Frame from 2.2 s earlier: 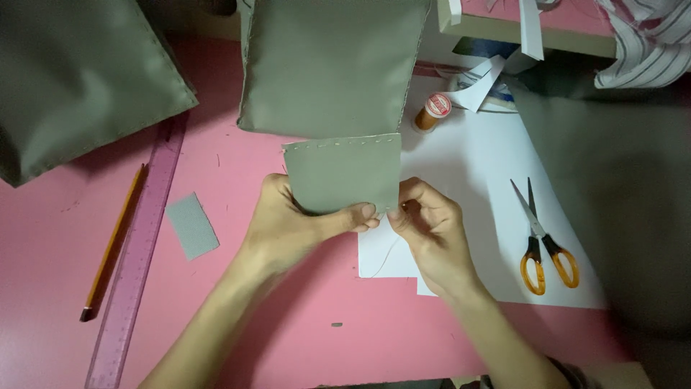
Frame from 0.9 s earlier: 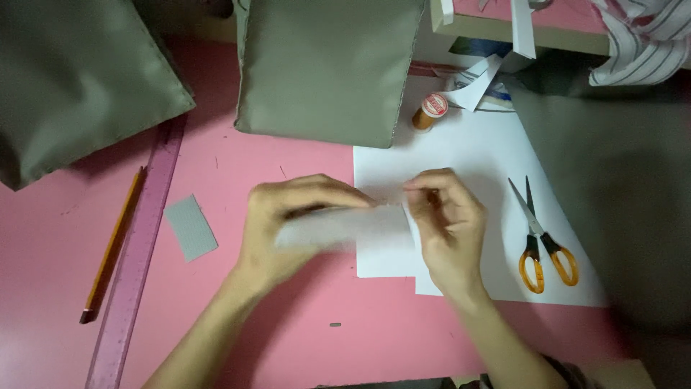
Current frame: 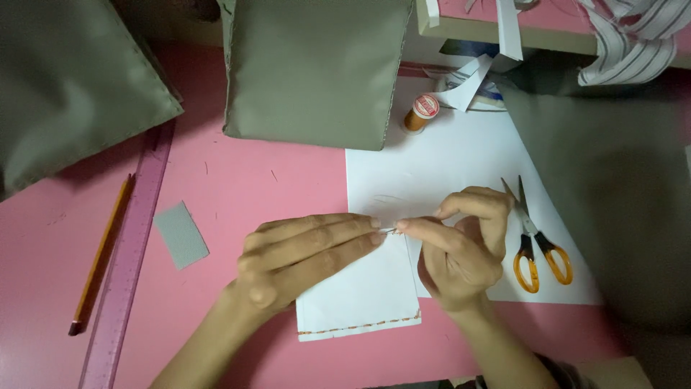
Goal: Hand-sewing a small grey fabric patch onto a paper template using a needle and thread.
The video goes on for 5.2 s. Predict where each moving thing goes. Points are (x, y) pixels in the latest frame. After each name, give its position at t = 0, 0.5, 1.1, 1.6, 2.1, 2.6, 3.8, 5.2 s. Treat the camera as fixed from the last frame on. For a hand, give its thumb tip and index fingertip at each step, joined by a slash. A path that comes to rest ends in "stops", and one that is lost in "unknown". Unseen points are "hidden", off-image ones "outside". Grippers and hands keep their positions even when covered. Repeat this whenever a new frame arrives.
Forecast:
grey fabric patch with white backing and stitched edge: (357, 285) (354, 262) (351, 197) (357, 198) (359, 193) (349, 187) (317, 171) (334, 183)
sewing needle with orange thread: (391, 228) (387, 224) hidden hidden hidden (391, 226) hidden (367, 205)
left hand: (346, 252)/(376, 239) (367, 254)/(374, 230) (376, 242)/(369, 229) (378, 244)/(372, 234) (376, 240)/(368, 231) (371, 224)/(361, 221) (343, 186)/(338, 197) (356, 204)/(352, 206)
right hand: (443, 200)/(400, 225) (412, 201)/(397, 222) (378, 218)/(388, 224) (382, 216)/(393, 226) (381, 215)/(393, 227) (374, 213)/(384, 215) unknown

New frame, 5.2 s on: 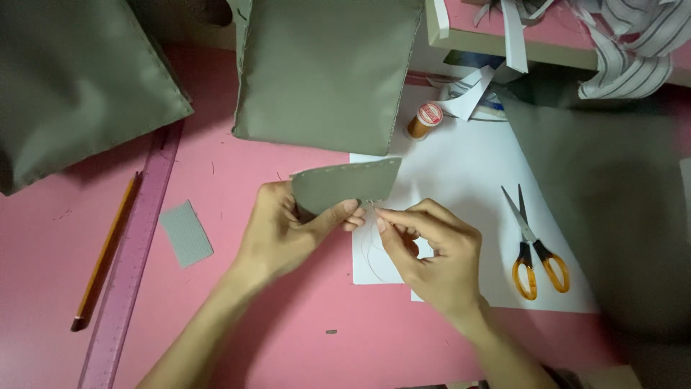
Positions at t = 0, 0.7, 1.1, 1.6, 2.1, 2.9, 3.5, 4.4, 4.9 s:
grey fabric patch with white backing and stitched edge: (342, 186) (368, 209) (364, 204) (358, 198) (347, 199) (350, 200) (340, 175) (312, 177) (318, 181)
sewing needle with orange thread: (375, 207) (396, 246) (390, 223) (481, 164) (544, 160) (466, 190) (393, 219) (342, 234) (342, 237)
left hand: (363, 206)/(359, 208) (378, 239)/(374, 241) (377, 233)/(374, 234) (374, 235)/(370, 240) (363, 241)/(362, 246) (364, 236)/(367, 241) (372, 213)/(365, 204) (358, 196)/(336, 189) (355, 198)/(336, 178)
right hand: (384, 219)/(376, 211) (382, 237)/(371, 229) (401, 211)/(394, 190) (496, 163)/(512, 161) (570, 149)/(572, 153) (578, 170)/(588, 154) (398, 219)/(390, 223) (344, 239)/(348, 252) (347, 244)/(351, 258)

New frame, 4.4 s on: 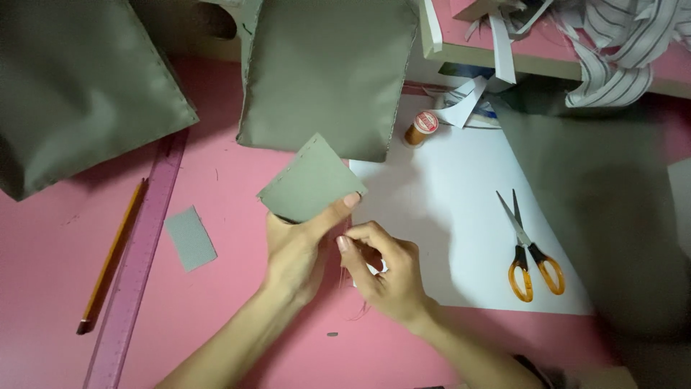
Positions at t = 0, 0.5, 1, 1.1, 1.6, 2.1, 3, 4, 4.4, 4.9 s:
grey fabric patch with white backing and stitched edge: (313, 182) (319, 185) (320, 175) (326, 176) (338, 188) (339, 191) (348, 205) (412, 229) (406, 220) (384, 239)
sewing needle with orange thread: (342, 237) (342, 240) (410, 208) (398, 219) (384, 213) (383, 214) (382, 228) (416, 200) (391, 213) (386, 213)
left hand: (357, 199)/(336, 193) (354, 201)/(336, 183) (361, 200)/(347, 171) (363, 201)/(352, 180) (368, 208)/(358, 204) (368, 211)/(362, 207) (371, 214)/(342, 237) (380, 246)/(396, 216) (380, 227)/(387, 220) (371, 222)/(378, 199)
right hand: (344, 242)/(348, 254) (346, 247)/(351, 260) (432, 198)/(435, 165) (418, 209)/(426, 190) (392, 219)/(391, 216) (391, 219)/(391, 216) (388, 227)/(391, 234) (423, 203)/(421, 203) (402, 212)/(402, 216) (399, 210)/(396, 215)

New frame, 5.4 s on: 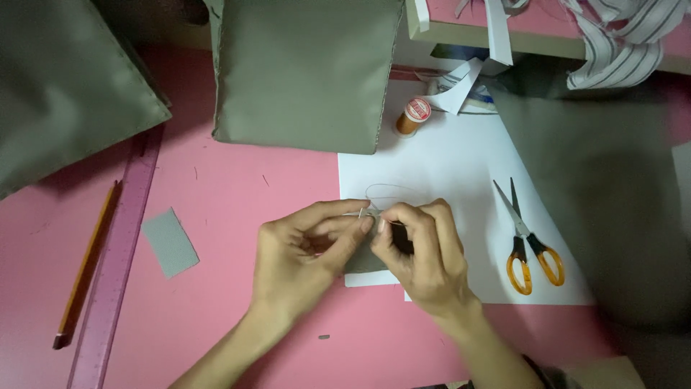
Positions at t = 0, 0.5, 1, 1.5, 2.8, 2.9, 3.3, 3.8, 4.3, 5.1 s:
grey fabric patch with white backing and stitched edge: (373, 240) (372, 235) (386, 233) (385, 246) (385, 236) (384, 221) (350, 230) (337, 223) (352, 218) (389, 244)
sewing needle with orange thread: (376, 215) (380, 210) (380, 214) (391, 219) (394, 218) (375, 208) (511, 194) (568, 192) (502, 181) (408, 232)
left hand: (365, 226)/(366, 206) (361, 220)/(362, 200) (365, 230)/(358, 208) (373, 235)/(374, 216) (366, 232)/(367, 225) (351, 212)/(351, 207) (316, 191)/(318, 189) (293, 185)/(296, 186) (317, 185)/(317, 179) (362, 226)/(369, 219)
right hand: (388, 216)/(392, 219) (397, 210)/(398, 213) (393, 212)/(396, 215) (409, 218)/(410, 219) (415, 211)/(414, 214) (403, 219)/(423, 196) (543, 152)/(543, 173) (586, 190)/(602, 175) (522, 170)/(527, 159) (411, 242)/(398, 205)

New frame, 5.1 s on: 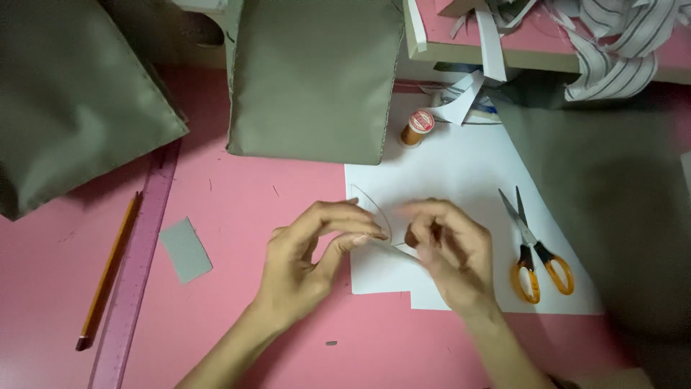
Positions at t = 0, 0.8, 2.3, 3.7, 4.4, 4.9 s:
grey fabric patch with white backing and stitched edge: (391, 251) (394, 224) (408, 223) (362, 224) (358, 230) (364, 230)
sewing needle with orange thread: (410, 240) (412, 249) (389, 238) (393, 267) (389, 266) (394, 254)
left hand: (366, 234)/(372, 227) (365, 226)/(357, 214) (382, 244)/(378, 240) (362, 278)/(368, 292) (364, 277)/(351, 307) (367, 277)/(370, 284)
right hand: (414, 249)/(401, 214) (449, 245)/(445, 241) (396, 239)/(396, 243) (413, 266)/(403, 264) (406, 263)/(400, 266) (413, 259)/(409, 251)

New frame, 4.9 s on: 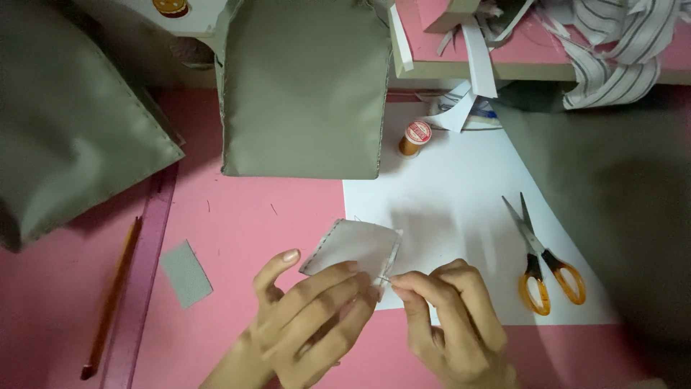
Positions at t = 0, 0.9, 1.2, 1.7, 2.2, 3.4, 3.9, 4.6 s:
grey fabric patch with white backing and stitched edge: (354, 255) (349, 256) (356, 257) (356, 264) (332, 253) (330, 253) (331, 227) (287, 193)
sewing needle with orange thread: (387, 279) (387, 285) (392, 282) (526, 242) hidden (367, 228) (380, 210) hidden
left hand: (358, 306)/(362, 312) (355, 301)/(365, 314) (351, 308)/(369, 304) (321, 230)/(329, 218) (299, 213)/(308, 213) (283, 211)/(304, 196) (332, 227)/(338, 220) (286, 203)/(284, 208)
right hand: (406, 283)/(402, 275) (406, 287)/(401, 283) (416, 281)/(410, 283) (570, 233)/(587, 240) (611, 285)/(625, 294) (370, 232)/(366, 226) (392, 205)/(393, 210) (682, 153)/(678, 165)

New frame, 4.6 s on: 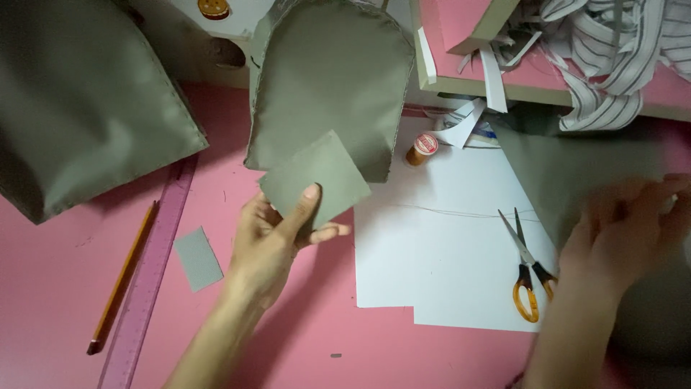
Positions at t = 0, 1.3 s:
grey fabric patch with white backing and stitched edge: (316, 182) (354, 209)
left hand: (315, 190)/(311, 195) (355, 224)/(336, 203)
right hand: (662, 175)/(659, 185) (382, 244)/(379, 241)

